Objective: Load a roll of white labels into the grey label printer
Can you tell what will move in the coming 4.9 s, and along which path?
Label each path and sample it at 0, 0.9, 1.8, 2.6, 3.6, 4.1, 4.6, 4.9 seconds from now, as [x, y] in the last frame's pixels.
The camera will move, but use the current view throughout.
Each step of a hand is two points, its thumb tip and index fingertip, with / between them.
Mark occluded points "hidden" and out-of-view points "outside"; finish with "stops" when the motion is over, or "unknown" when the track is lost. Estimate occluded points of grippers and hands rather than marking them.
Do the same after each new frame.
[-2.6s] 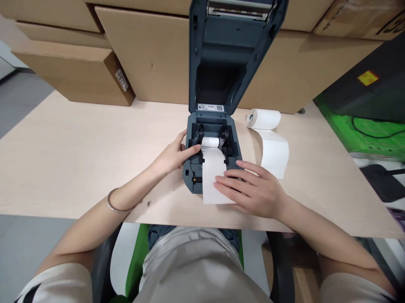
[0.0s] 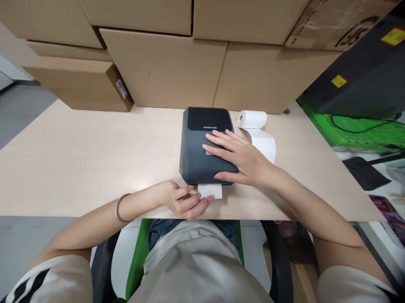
grey label printer with hinged lid: [208, 145] [209, 145] [210, 144] [212, 140] [206, 112] stops
small white paper roll: [204, 141] [204, 141] [204, 141] [204, 141] [204, 141] [219, 127] [242, 104] [239, 123]
left hand: [202, 195]/[208, 206] [192, 178]/[206, 168] [204, 181]/[212, 155] [197, 181]/[201, 142] [196, 144]/[185, 132] [188, 145]/[185, 131] stops
right hand: [214, 174]/[201, 146] [224, 166]/[215, 137] [214, 184]/[230, 146] [221, 185]/[231, 147] [206, 90]/[203, 81] unknown

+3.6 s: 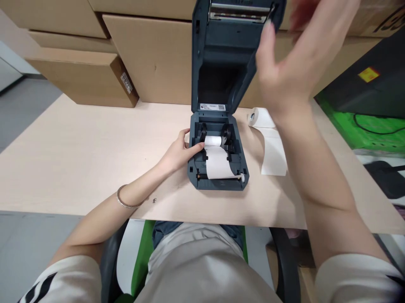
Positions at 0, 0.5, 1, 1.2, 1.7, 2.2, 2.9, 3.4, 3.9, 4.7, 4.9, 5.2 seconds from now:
small white paper roll: [213, 141] [230, 128] [263, 102] [252, 122] [242, 125] [243, 120] stops
large white label roll: [261, 118] [261, 118] [261, 118] [261, 118] [261, 118] [266, 118] [246, 133] [212, 137] stops
left hand: [204, 143]/[192, 130] [196, 144]/[192, 129] [195, 144]/[194, 129] [196, 144]/[195, 129] [195, 144]/[195, 129] stops

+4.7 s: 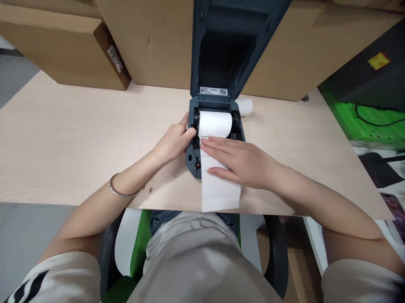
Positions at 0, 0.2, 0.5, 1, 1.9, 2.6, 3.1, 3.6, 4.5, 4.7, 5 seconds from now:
grey label printer with hinged lid: [215, 94] [215, 94] [215, 94] [215, 94] [215, 94] [215, 94] [219, 93] [223, 92] [221, 132] stops
left hand: [191, 131]/[199, 116] [191, 131]/[199, 115] [191, 131]/[199, 116] [193, 131]/[201, 115] [194, 130]/[195, 113] [196, 133]/[190, 111] [207, 198]/[222, 201] [207, 198]/[209, 202] [210, 202]/[218, 193] unknown
right hand: [207, 170]/[198, 147] [205, 176]/[199, 144] [207, 179]/[220, 152] [207, 181]/[214, 150] [202, 186]/[205, 151] [215, 177]/[211, 151] unknown

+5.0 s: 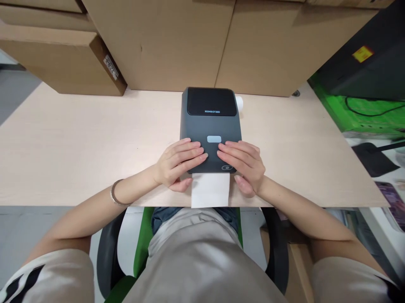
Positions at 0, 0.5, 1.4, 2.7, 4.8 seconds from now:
left hand: [190, 182]/[208, 156] [192, 177]/[208, 161] [188, 172]/[209, 156] [196, 189]/[200, 197] [189, 205]/[200, 182]
right hand: [238, 177]/[217, 152] [233, 183]/[219, 154] [239, 165]/[226, 150] [225, 167]/[223, 138] unknown

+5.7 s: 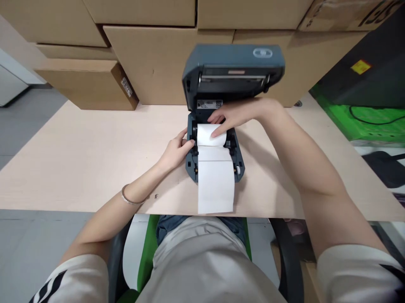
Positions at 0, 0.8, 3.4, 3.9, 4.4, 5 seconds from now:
large white label roll: [211, 135] [211, 135] [258, 116] stops
right hand: [211, 136]/[209, 125] [207, 138]/[205, 128] [239, 127]/[234, 106] [239, 126]/[231, 112] [237, 129]/[232, 116] [241, 124]/[239, 117]

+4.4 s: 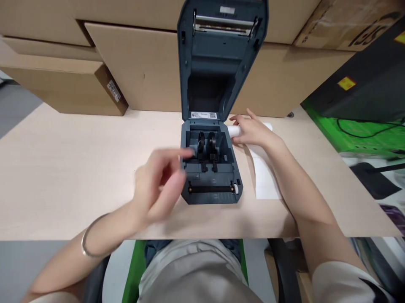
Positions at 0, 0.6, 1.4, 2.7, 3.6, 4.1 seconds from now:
small white paper roll: [234, 131] [238, 125] [207, 144] [204, 151] stops
left hand: [173, 191]/[173, 165] [200, 144]/[186, 127] [193, 144]/[185, 122] [197, 143]/[186, 122] [199, 144]/[186, 124] [200, 143]/[184, 124]
right hand: [233, 139]/[228, 125] [238, 135]/[235, 128] [210, 153]/[210, 145] [217, 180]/[206, 179] [217, 189]/[208, 185] [211, 197]/[208, 192]

